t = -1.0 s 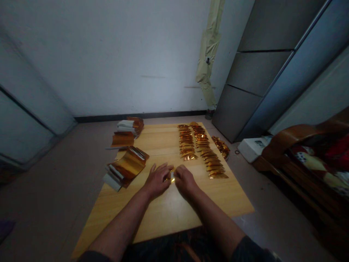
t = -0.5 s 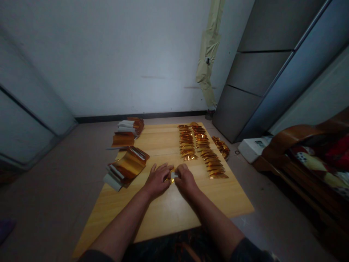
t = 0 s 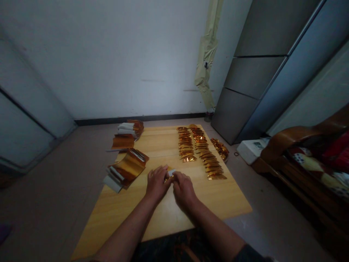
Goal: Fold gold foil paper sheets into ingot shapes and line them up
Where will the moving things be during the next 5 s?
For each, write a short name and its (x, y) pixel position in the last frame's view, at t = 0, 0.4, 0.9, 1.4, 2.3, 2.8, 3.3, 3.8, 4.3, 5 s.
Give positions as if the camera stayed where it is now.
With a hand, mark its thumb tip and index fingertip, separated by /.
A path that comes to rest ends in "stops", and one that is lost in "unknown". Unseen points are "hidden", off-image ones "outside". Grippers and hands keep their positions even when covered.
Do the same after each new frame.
left hand: (171, 178)/(168, 178) (169, 180)/(168, 178) (166, 179)/(168, 176) (169, 176)/(170, 173) (167, 176)/(169, 174) (166, 172)/(168, 170) (167, 171)/(168, 170) (167, 172)/(168, 171) (167, 172)/(168, 172) (168, 174)/(169, 176)
right hand: (176, 182)/(171, 178) (172, 183)/(168, 181) (170, 184)/(171, 186) (178, 177)/(177, 180) (179, 175)/(177, 178) (181, 172)/(179, 173) (181, 172)/(179, 173) (181, 171)/(179, 172) (181, 171)/(179, 172) (177, 173)/(176, 174)

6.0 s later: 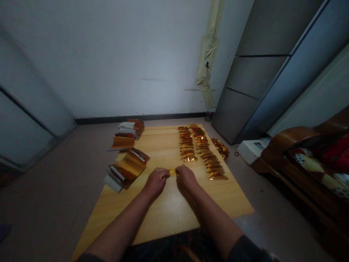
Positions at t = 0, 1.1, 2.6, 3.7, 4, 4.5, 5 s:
right hand: (179, 173)/(176, 174) (181, 175)/(176, 171) (168, 172)/(171, 168) (180, 169)/(178, 172) (179, 172)/(177, 173) stops

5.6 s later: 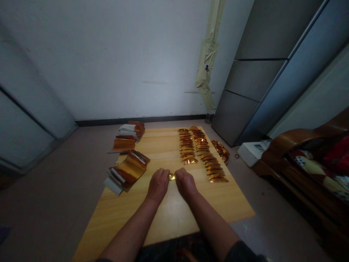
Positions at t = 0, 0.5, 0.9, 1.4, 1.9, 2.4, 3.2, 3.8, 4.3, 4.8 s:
gold foil paper ingot: (172, 176) (171, 176) (171, 176) (171, 177) (171, 176) (172, 175) (171, 169) (171, 160) (167, 168) (171, 155)
left hand: (169, 174)/(170, 174) (167, 173)/(170, 172) (165, 173)/(169, 172) (166, 173)/(170, 172) (165, 174)/(169, 169) (166, 173)/(168, 168) (164, 168)/(165, 165) (165, 168)/(162, 161) (161, 167)/(161, 163) (164, 167)/(159, 160)
right hand: (177, 175)/(175, 178) (178, 176)/(176, 177) (177, 176)/(175, 177) (178, 173)/(175, 176) (178, 175)/(175, 177) (179, 173)/(176, 175) (179, 168)/(178, 170) (179, 158)/(179, 161) (175, 167)/(174, 169) (179, 153)/(180, 157)

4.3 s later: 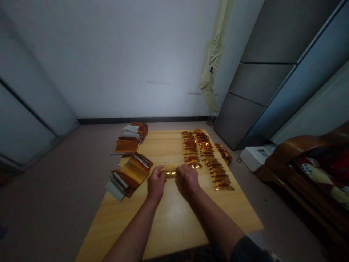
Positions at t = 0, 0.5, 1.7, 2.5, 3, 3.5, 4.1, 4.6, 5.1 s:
gold foil paper ingot: (171, 172) (175, 159) (199, 132) hidden hidden hidden hidden hidden hidden
gold foil sheet with white back: (134, 171) (134, 171) (134, 171) (134, 171) (134, 171) (131, 168) (134, 164) (171, 169) (166, 170)
left hand: (165, 172)/(164, 167) (168, 172)/(163, 164) (168, 175)/(167, 171) (168, 175)/(168, 172) (157, 171)/(157, 174) (151, 169)/(145, 170) (144, 164)/(145, 170) (164, 175)/(165, 172) (161, 175)/(159, 171)
right hand: (179, 172)/(179, 174) (184, 157)/(184, 161) (199, 133)/(199, 133) (184, 148)/(183, 150) (178, 173)/(175, 176) (178, 173)/(175, 176) (178, 173)/(175, 176) (182, 172)/(180, 162) (179, 177)/(178, 176)

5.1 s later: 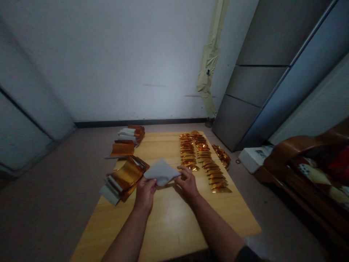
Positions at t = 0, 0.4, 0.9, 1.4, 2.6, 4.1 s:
gold foil sheet with white back: (162, 172) (167, 176) (170, 181) (173, 192) (169, 182) (168, 180)
left hand: (157, 178)/(155, 174) (161, 173)/(153, 164) (164, 182)/(171, 176) (170, 186)/(176, 185) (158, 179)/(161, 170) (161, 184)/(164, 180)
right hand: (175, 180)/(174, 179) (177, 182)/(179, 173) (178, 187)/(176, 184) (185, 199)/(177, 196) (176, 176)/(177, 179) (175, 173)/(175, 173)

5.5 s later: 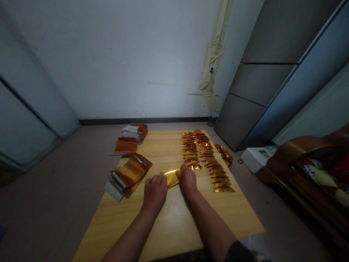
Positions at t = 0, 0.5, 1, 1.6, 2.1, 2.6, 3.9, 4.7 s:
right hand: (179, 172)/(180, 172) (176, 181)/(181, 178) (175, 183)/(180, 178) (184, 180)/(185, 177) (186, 183)/(181, 177) (182, 185)/(177, 180) (182, 183)/(181, 168) (177, 188)/(177, 188)

